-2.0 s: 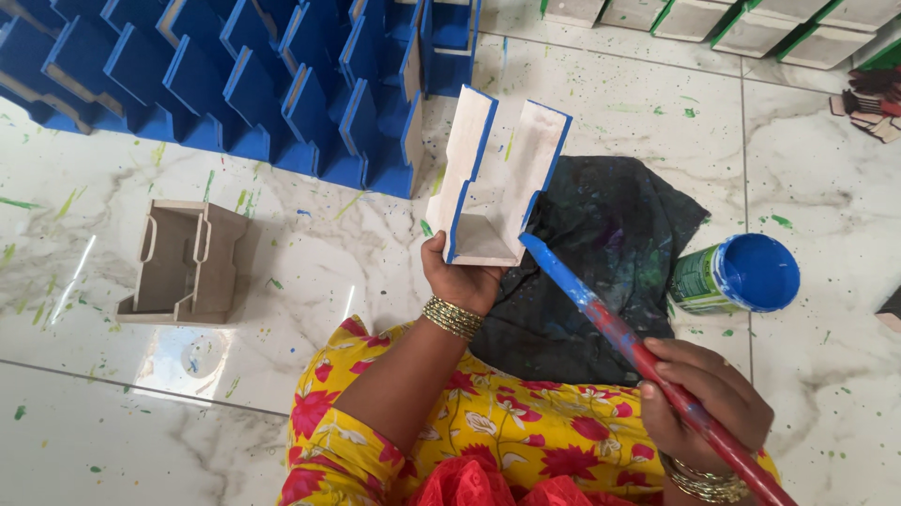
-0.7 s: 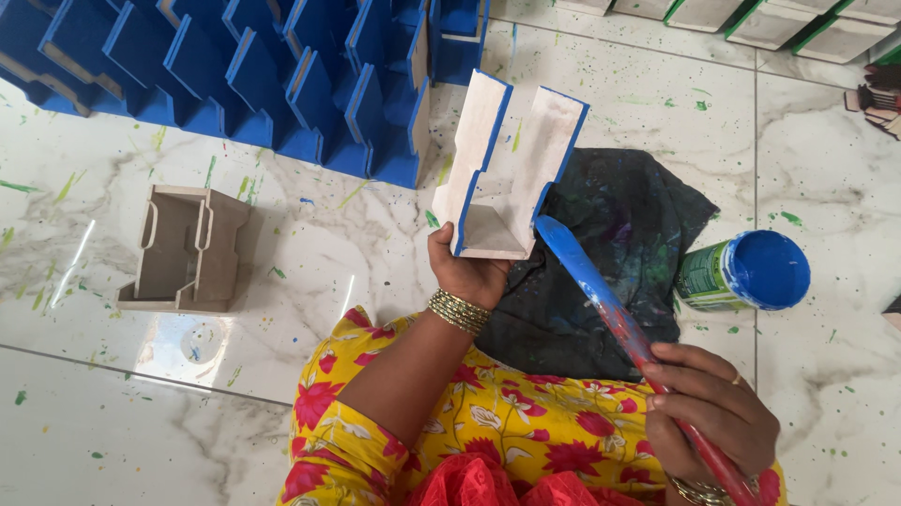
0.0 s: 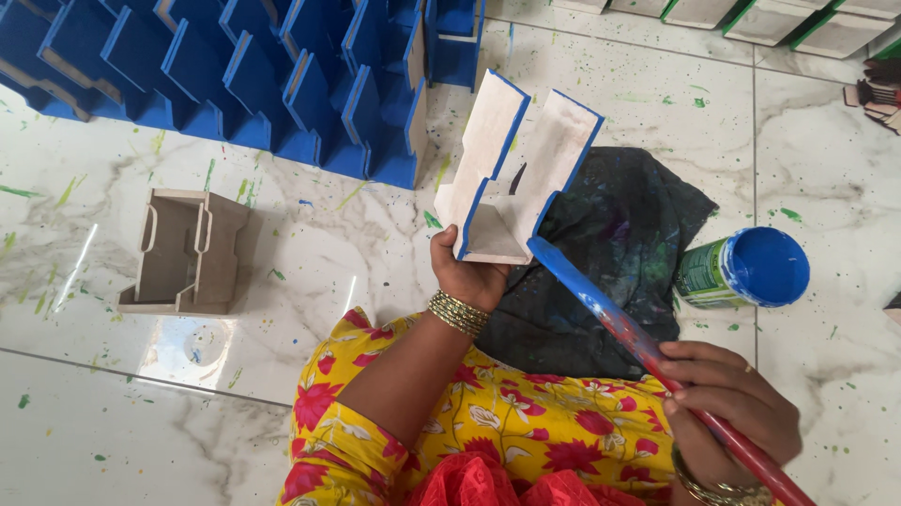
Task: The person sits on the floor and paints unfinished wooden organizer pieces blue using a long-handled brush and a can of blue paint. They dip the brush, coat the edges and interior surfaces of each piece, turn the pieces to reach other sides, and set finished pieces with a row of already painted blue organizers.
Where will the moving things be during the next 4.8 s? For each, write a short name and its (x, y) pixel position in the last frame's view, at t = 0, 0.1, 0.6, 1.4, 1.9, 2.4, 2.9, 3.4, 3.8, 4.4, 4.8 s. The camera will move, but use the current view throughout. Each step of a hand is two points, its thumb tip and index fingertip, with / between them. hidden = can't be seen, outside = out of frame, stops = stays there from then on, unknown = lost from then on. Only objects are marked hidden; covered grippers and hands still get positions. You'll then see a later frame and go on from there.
white wooden organizer piece with blue edges: (515, 176) (516, 176) (518, 175) (531, 178) (542, 183) (547, 185) (525, 180) (523, 180) (515, 176) stops
long red paintbrush with blue tip: (659, 363) (671, 368) (687, 364) (703, 370) (713, 368) (714, 364) (714, 371) (715, 329) (685, 345) (649, 357) (664, 359)
left hand: (450, 227)/(485, 200) (450, 227)/(485, 201) (452, 227)/(484, 200) (460, 232)/(493, 206) (468, 236)/(497, 211) (470, 239)/(498, 213) (454, 232)/(486, 206) (454, 230)/(491, 209) (449, 229)/(485, 204) stops
right hand: (666, 395)/(687, 389) (675, 401)/(698, 393) (686, 394)/(718, 385) (710, 400)/(740, 387) (735, 398)/(761, 394) (739, 394)/(761, 390) (715, 387)/(742, 389) (709, 386)/(743, 387) (686, 391)/(717, 396) (649, 381)/(669, 387) (661, 380)/(690, 379)

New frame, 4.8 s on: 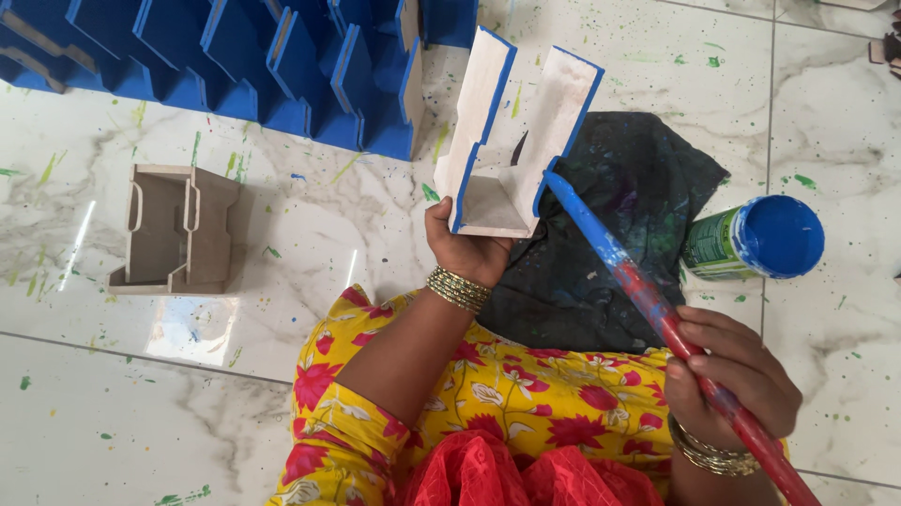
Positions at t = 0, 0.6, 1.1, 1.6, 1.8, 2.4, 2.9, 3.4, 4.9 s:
white wooden organizer piece with blue edges: (512, 141) (510, 140) (506, 141) (488, 132) (455, 127) (455, 120) stops
long red paintbrush with blue tip: (673, 335) (676, 336) (681, 337) (663, 336) (620, 322) (610, 323) (627, 324) stops
left hand: (442, 199)/(480, 169) (442, 197)/(481, 168) (439, 197)/(478, 168) (425, 190)/(466, 158) (408, 185)/(447, 149) stops
right hand: (670, 356)/(699, 355) (672, 357)/(705, 344) (672, 348)/(702, 337) (662, 364)/(690, 353) (619, 353)/(642, 347) (616, 354)/(638, 347) (636, 356)/(660, 348) (632, 363)/(657, 355) (632, 367)/(654, 360)

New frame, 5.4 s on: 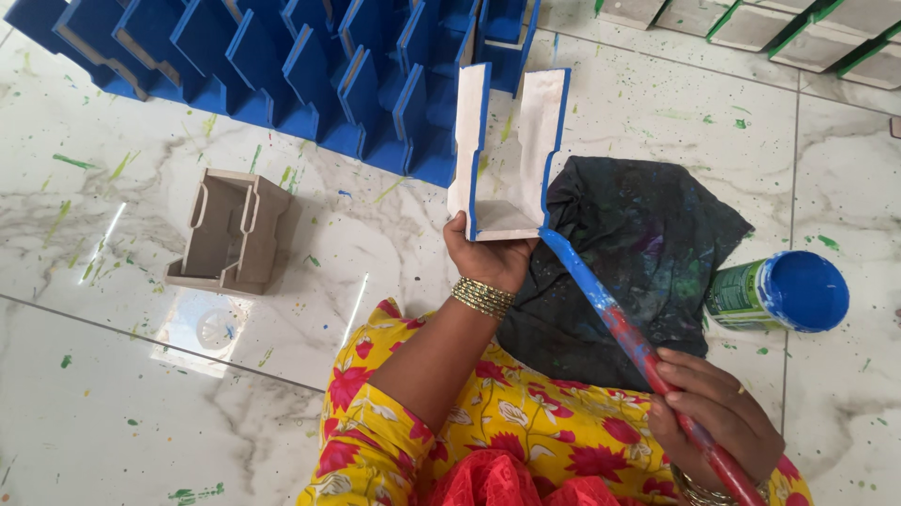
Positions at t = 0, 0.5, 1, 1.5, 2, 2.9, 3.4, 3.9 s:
white wooden organizer piece with blue edges: (508, 160) (508, 159) (524, 159) (558, 163) (555, 165) (544, 203) (545, 207) (529, 204)
long red paintbrush with blue tip: (648, 363) (636, 371) (627, 367) (690, 361) (866, 341) (864, 341) (857, 329) outside
left hand: (456, 212)/(492, 181) (456, 212)/(490, 182) (469, 211)/(507, 184) (502, 211)/(536, 188) (499, 210)/(531, 189) (469, 223)/(509, 209) (465, 214)/(516, 208) (455, 216)/(504, 205)
right hand: (656, 398)/(678, 394) (644, 416)/(667, 414) (649, 416)/(675, 408) (710, 389)/(726, 382) outside (845, 333)/outside (835, 328)/(897, 324) (886, 353)/outside

